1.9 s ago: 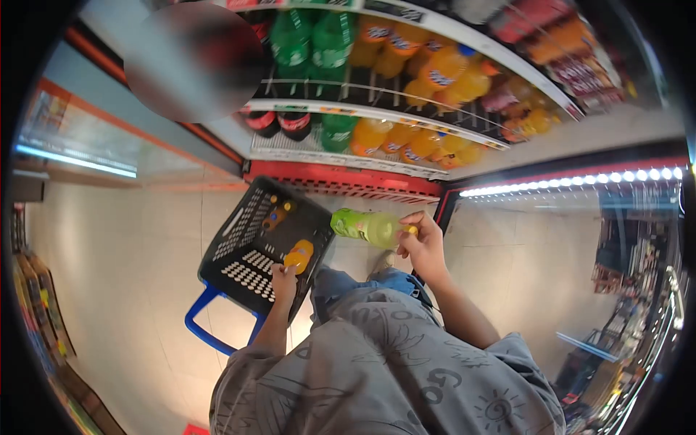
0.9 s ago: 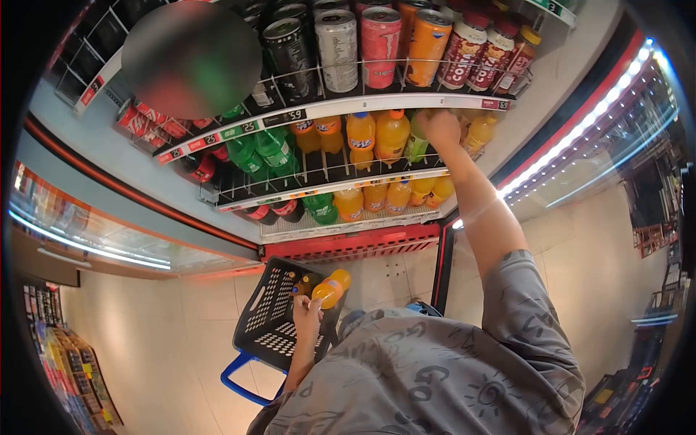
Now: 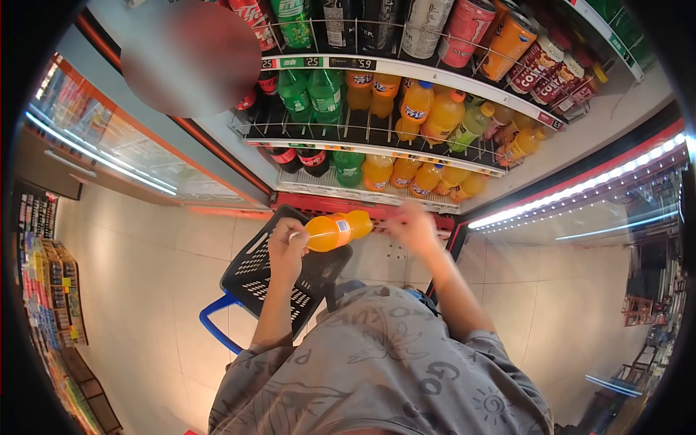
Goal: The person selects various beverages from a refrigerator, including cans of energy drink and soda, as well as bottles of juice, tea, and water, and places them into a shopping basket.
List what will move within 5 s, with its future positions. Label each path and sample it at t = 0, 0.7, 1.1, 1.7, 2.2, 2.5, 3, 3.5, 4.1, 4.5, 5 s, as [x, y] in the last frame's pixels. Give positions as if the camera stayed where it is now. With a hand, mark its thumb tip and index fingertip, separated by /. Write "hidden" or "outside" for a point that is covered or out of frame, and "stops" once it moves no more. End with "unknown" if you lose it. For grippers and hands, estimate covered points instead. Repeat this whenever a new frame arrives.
orange juice bottle with white cap: [335, 229] [355, 257] [372, 188] [359, 104] stops
Fanta bottle with blue cap: [299, 245] [299, 245] [299, 245] [299, 245] [299, 245] [299, 245] [299, 245] [299, 245] [299, 245] [300, 248] [311, 271]
left hand: [305, 234]/[302, 231] [354, 253]/[345, 246] [336, 260]/[330, 245] [304, 273]/[301, 263] [311, 273]/[307, 264] [326, 281]/[323, 271] [301, 283]/[299, 277] [308, 290]/[305, 286] [313, 285]/[313, 285] [308, 289]/[311, 290] [290, 250]/[282, 253]
right hand: [391, 224]/[400, 201] [346, 269]/[345, 240] [362, 208]/[376, 176] [344, 110]/[360, 84] [339, 87]/[371, 69] [335, 90]/[376, 74] [345, 135]/[375, 111] [338, 284]/[340, 271] [299, 250]/[298, 241] [297, 253]/[296, 245] [310, 275]/[312, 265]

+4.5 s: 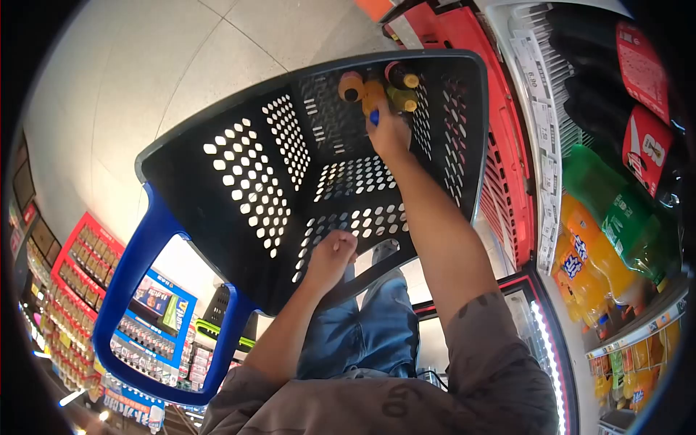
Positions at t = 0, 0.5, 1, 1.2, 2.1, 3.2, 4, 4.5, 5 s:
Fanta bottle with blue cap: [374, 103] [382, 214] [423, 277] [462, 362] hidden hidden hidden hidden hidden
pink-labelled juice bottle with black cap: [350, 87] [350, 87] [351, 148] [345, 231] [460, 423] outside [588, 425] [612, 360] [607, 398]
left hand: [352, 243]/[352, 241] [356, 96]/[334, 84] [359, 159]/[343, 151] [338, 250]/[325, 251] outside outside outside outside outside/[450, 433]
right hand: [366, 119]/[378, 104] [385, 243]/[403, 231] [444, 327]/[462, 317] [473, 410]/[485, 404] unknown

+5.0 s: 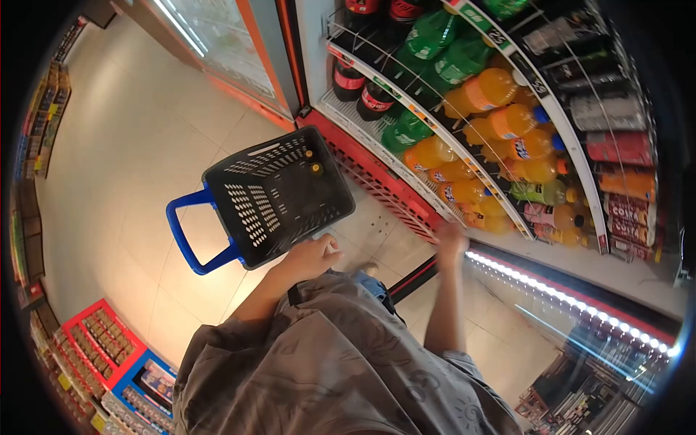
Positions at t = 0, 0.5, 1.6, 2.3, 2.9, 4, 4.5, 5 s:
green drink bottle with yellow cap: [315, 169] [315, 169] [305, 203] [325, 207] [323, 208] [336, 212] [414, 243] [499, 258]
Coca-Cola bottle with yellow cap: [308, 156] [308, 156] [308, 156] [311, 154] [301, 172] [282, 193] [319, 211] [340, 216]
left hand: [340, 256]/[333, 247] [317, 225]/[312, 221] [301, 171]/[298, 167] [315, 162]/[305, 152] [301, 182]/[292, 171] [292, 205]/[279, 188] [327, 222]/[315, 192] [345, 230]/[340, 196]
right hand: [445, 230]/[441, 226] [314, 174]/[315, 170] [308, 214]/[316, 207] [326, 221]/[336, 218] [321, 222]/[332, 217] [357, 232]/[363, 229] [440, 265]/[445, 266] [520, 292]/[519, 292]

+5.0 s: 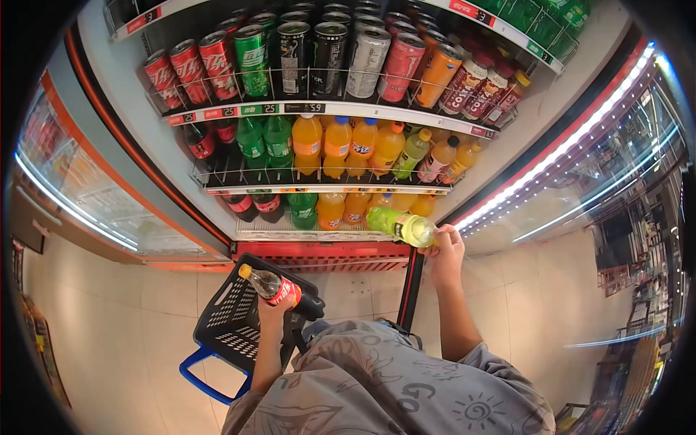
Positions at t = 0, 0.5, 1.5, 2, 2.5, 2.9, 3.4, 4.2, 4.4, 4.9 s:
green drink bottle with yellow cap: [403, 226] [422, 212] [429, 169] [425, 158] [416, 158] stops
Coca-Cola bottle with yellow cap: [282, 291] [284, 289] [284, 291] [283, 294] [279, 298] [264, 282] [191, 161] [223, 147] stops
left hand: [292, 298]/[276, 281] [295, 296]/[279, 279] [296, 298]/[276, 281] [295, 300]/[276, 282] [291, 303]/[273, 288] [276, 287]/[258, 271] [208, 160]/[182, 150] [239, 155]/[210, 144] [241, 194]/[229, 190] [274, 345]/[271, 344]
right hand: [439, 229]/[439, 231] [459, 216]/[457, 220] [458, 172]/[459, 174] [439, 146]/[444, 147] [424, 137]/[440, 134] [374, 255]/[376, 242] [367, 287]/[365, 276] [372, 299]/[371, 289] [372, 299]/[370, 290] [350, 312]/[345, 303]

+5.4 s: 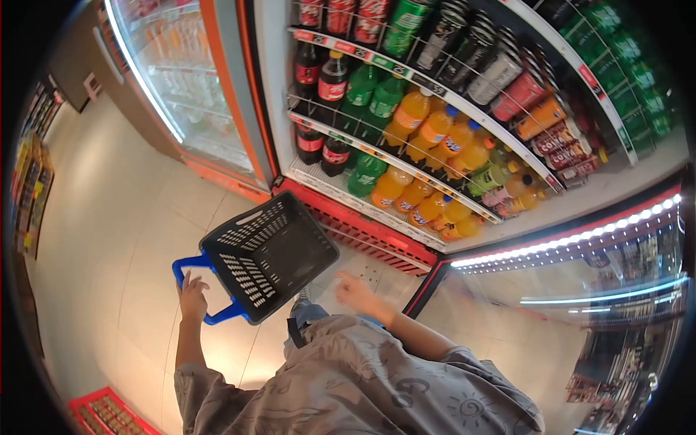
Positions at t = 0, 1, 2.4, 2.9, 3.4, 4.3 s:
black shopping basket with blue handle: [268, 256] [261, 256] [213, 237] [216, 223] stops
left hand: [196, 294]/[203, 289] [200, 319]/[202, 307] [240, 238]/[237, 235] [409, 286]/[405, 289] [400, 300]/[397, 306] [350, 423]/[350, 424]
right hand: [335, 290]/[332, 279] [307, 303]/[302, 291] [410, 263]/[423, 243] outside outside outside

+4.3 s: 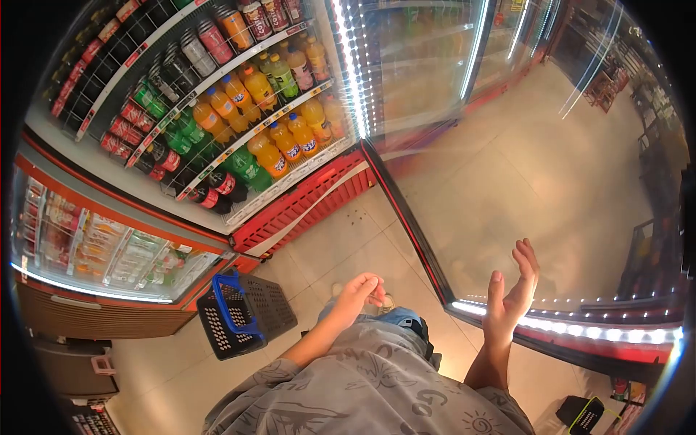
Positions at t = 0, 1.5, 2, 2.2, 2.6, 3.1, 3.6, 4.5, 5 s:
black shopping basket with blue handle: [246, 314] [246, 314] [246, 314] [246, 314] [246, 314] [246, 314] [231, 317] stops
red-framed glass refrigerator door: [511, 174] [498, 133] [449, 140] [363, 128] [243, 129] [207, 124] [169, 135] [162, 165] [162, 165]
left hand: [374, 280]/[381, 284] [264, 368]/[274, 367] [267, 381]/[273, 368] [261, 383]/[261, 363] [201, 363]/[196, 343] [214, 312]/[206, 306] [204, 305]/[210, 309] [206, 323]/[215, 329] [198, 345]/[210, 348]
right hand: [500, 272]/[515, 250] [317, 415]/[317, 394] [250, 424]/[239, 404] [234, 431]/[217, 413] [182, 406]/[162, 397] [150, 329]/[140, 325] [132, 269]/[128, 266] [213, 313]/[209, 315] [206, 338]/[206, 336]

